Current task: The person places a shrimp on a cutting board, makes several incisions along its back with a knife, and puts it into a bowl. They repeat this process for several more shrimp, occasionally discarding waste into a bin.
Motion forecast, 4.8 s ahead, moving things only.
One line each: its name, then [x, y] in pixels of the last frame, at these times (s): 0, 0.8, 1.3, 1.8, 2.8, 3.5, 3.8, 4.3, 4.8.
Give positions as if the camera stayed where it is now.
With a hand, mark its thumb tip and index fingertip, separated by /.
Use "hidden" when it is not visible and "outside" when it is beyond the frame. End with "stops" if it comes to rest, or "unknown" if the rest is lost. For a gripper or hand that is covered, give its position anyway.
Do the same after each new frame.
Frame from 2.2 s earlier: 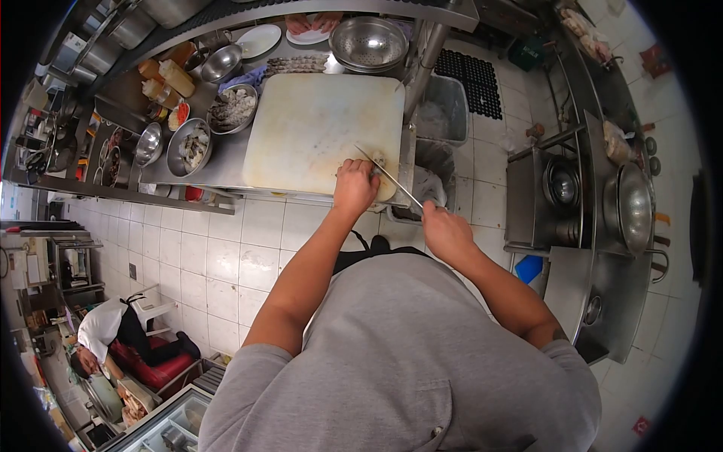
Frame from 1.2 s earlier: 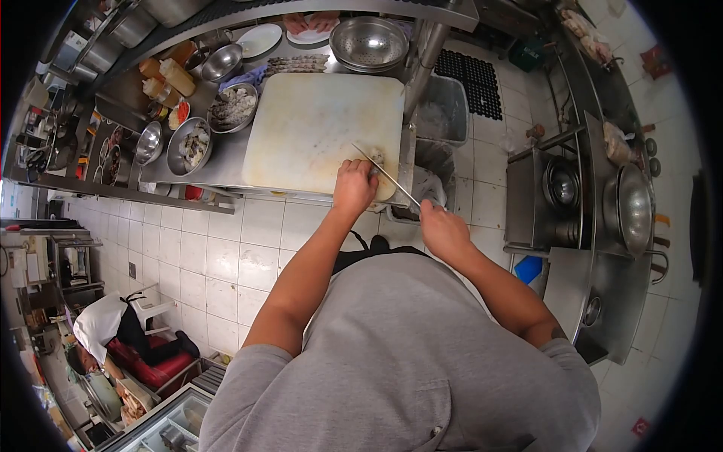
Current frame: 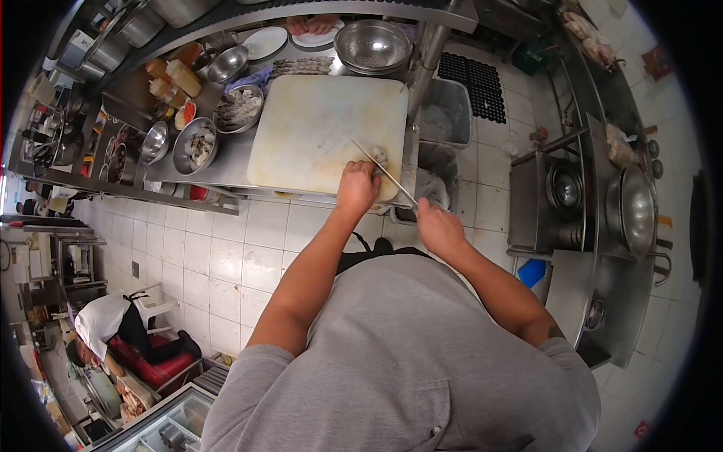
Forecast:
long kitchen knife: [393, 180] [398, 183] [395, 180] [395, 184] [389, 176] [378, 183] [373, 178] [383, 182] [376, 175]
raw peeled shrimp: [378, 159] [379, 157] [380, 160] [379, 158] [367, 169] [369, 168] [369, 168] [371, 167] [365, 172]
left hand: [375, 178]/[374, 168] [378, 176]/[374, 169] [378, 179]/[373, 172] [378, 177]/[372, 172] [356, 178]/[353, 168] stops
right hand: [420, 214]/[427, 213] [429, 220]/[431, 217] [422, 215]/[429, 215] [428, 222]/[429, 218] [420, 211]/[429, 210] [419, 212]/[420, 207] [409, 208]/[412, 204] [421, 213]/[422, 210] [410, 207]/[417, 205]

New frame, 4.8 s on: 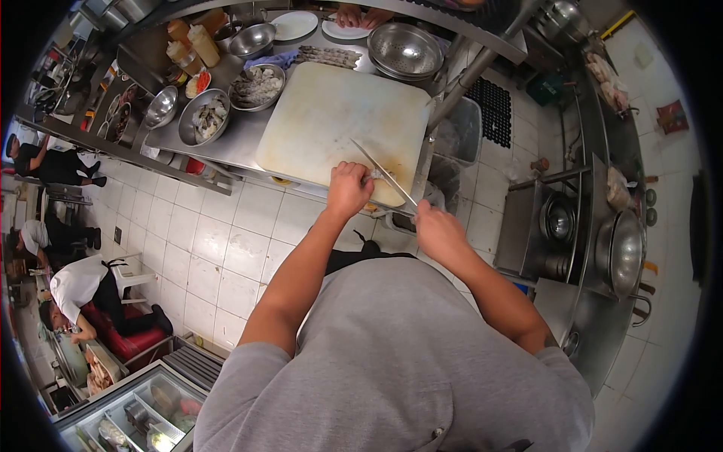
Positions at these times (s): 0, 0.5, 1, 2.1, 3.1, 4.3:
long kitchen knife: [392, 180] [393, 188] [392, 179] [388, 180] [391, 182] [407, 182]
left hand: [370, 179]/[367, 174] [373, 179]/[369, 174] [372, 183]/[368, 176] [377, 180]/[373, 174] [379, 181]/[374, 174] [387, 178]/[385, 169]

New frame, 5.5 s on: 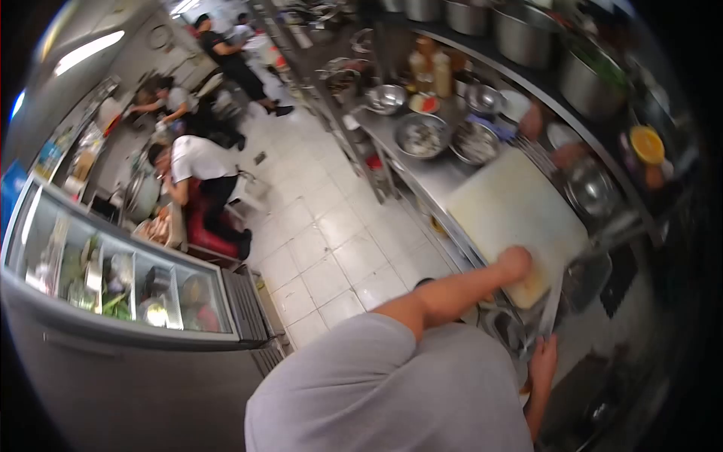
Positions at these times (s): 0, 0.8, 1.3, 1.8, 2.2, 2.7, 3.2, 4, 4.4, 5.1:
long kitchen knife: [551, 308] [542, 292] [541, 295] [540, 293] [539, 303] [538, 305] [542, 302] [536, 295] [534, 299] [542, 303]
left hand: [521, 266]/[519, 265] [517, 270]/[513, 269] [524, 280]/[523, 274] [529, 278]/[524, 275] [533, 278]/[526, 275] [532, 278]/[526, 275] [526, 279]/[521, 273] stops
right hand: [540, 336]/[544, 335] [536, 328]/[539, 332] [535, 331]/[537, 336] [535, 334]/[538, 333] [535, 346]/[536, 344] [533, 343]/[535, 346] [537, 340]/[538, 343] [532, 340]/[533, 338] [530, 341]/[532, 342] [535, 343]/[537, 345]

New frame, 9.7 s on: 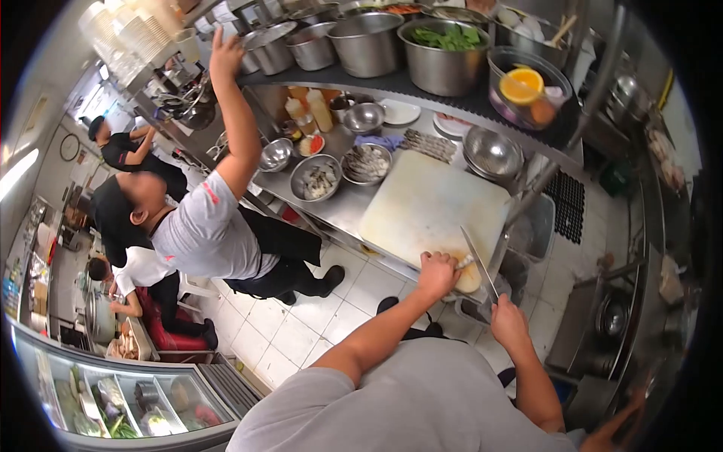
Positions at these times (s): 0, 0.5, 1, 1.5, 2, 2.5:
long kitchen knife: [482, 270] [485, 279] [469, 276] [463, 278] stops
right hand: [495, 307]/[501, 306] [495, 312]/[503, 311] [483, 312]/[489, 312] [478, 313]/[483, 313] stops

